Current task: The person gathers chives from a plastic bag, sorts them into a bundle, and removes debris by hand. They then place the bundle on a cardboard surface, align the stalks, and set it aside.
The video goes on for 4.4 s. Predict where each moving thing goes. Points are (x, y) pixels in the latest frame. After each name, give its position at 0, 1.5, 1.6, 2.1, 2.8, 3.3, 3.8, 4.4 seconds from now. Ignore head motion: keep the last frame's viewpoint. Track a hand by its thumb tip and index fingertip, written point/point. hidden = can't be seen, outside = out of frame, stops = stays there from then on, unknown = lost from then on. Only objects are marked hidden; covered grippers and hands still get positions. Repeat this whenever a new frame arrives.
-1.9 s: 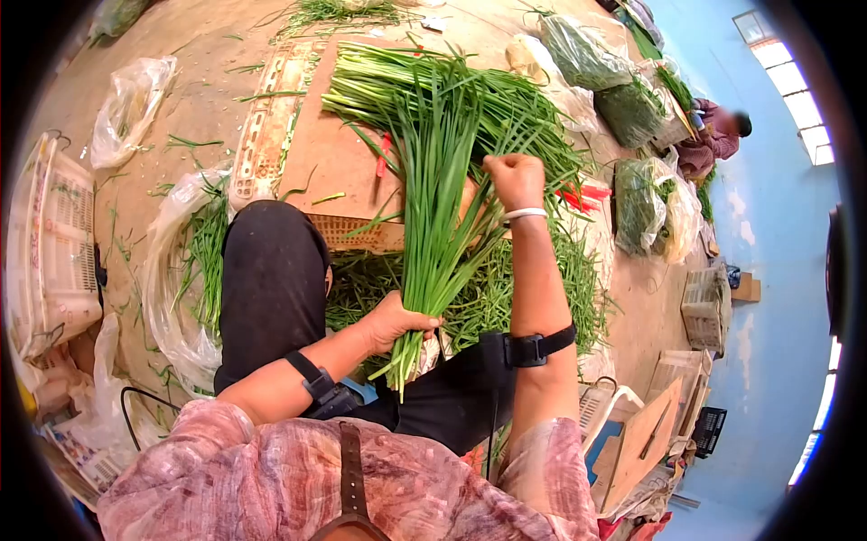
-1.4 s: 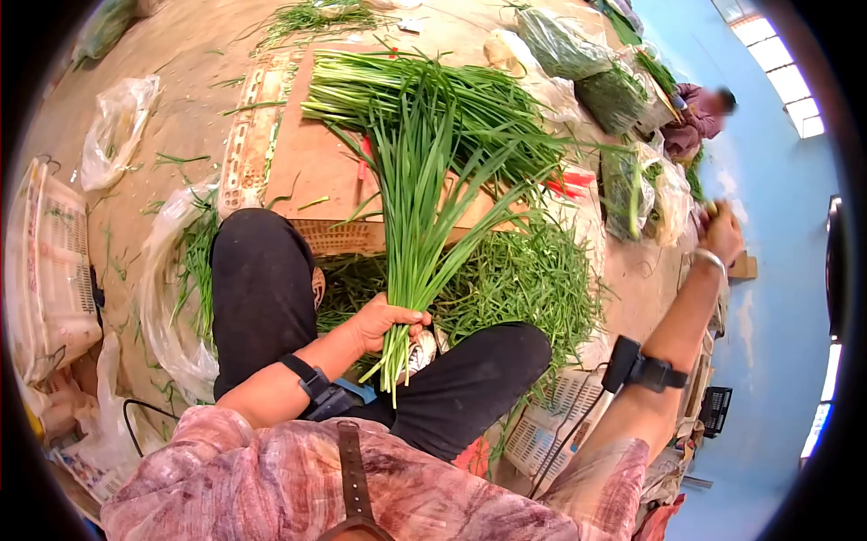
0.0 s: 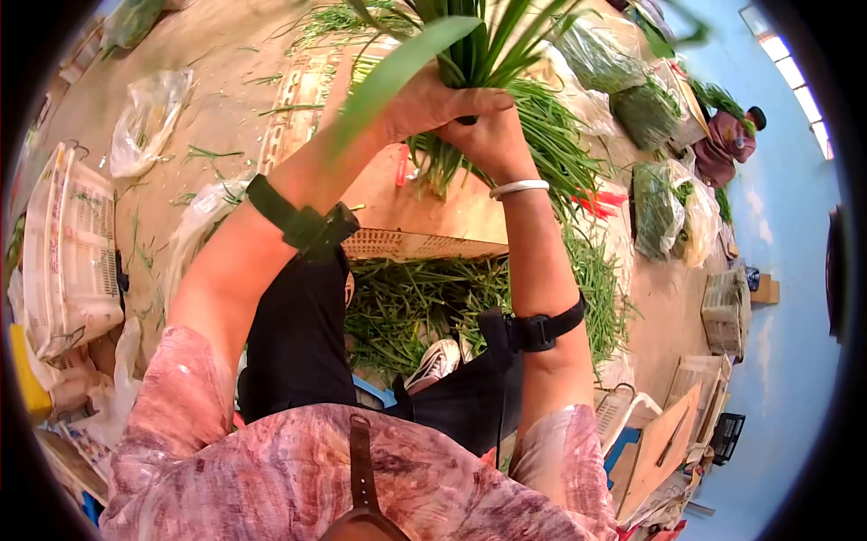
sorted bundle of green chives: (467, 74) (437, 324) (444, 329) (459, 343) (598, 477) (487, 455) (462, 445) (454, 435)
left hand: (511, 102)/(498, 73) (381, 308)/(389, 297) (381, 310)/(388, 301) (403, 308)/(420, 303) (546, 354)/(593, 330) (499, 320)/(527, 294) (499, 306)/(516, 284) (478, 289)/(494, 262)
right hand: (433, 109)/(440, 90) (547, 396)/(557, 397) (549, 393)/(567, 387) (443, 346)/(466, 317) (585, 473)/(587, 468) (490, 445)/(486, 445) (481, 445)/(477, 445) (476, 457)/(473, 457)

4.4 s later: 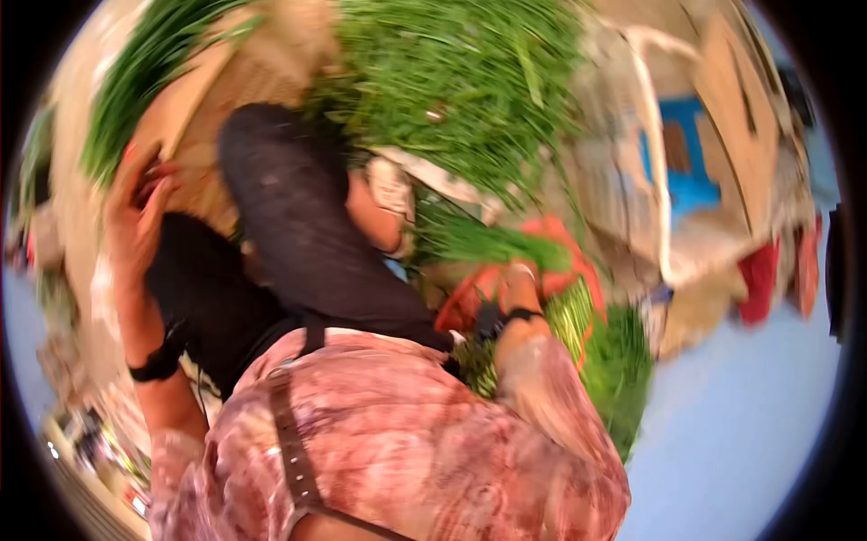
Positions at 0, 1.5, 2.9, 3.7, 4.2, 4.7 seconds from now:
bunch of untrimmed leafy chives: hidden (215, 295) (215, 290) (200, 320) (181, 392) (180, 405)
left hand: (165, 177)/(158, 144) (243, 321)/(216, 326) (253, 307)/(237, 316) (224, 341)/(223, 334) (196, 404)/(200, 395) (155, 408)/(178, 404)
right hand: (532, 248)/(529, 250) (395, 177)/(408, 173) (404, 176)/(417, 174) (438, 128)/(451, 125) (167, 387)/(150, 397) (188, 412)/(172, 411)

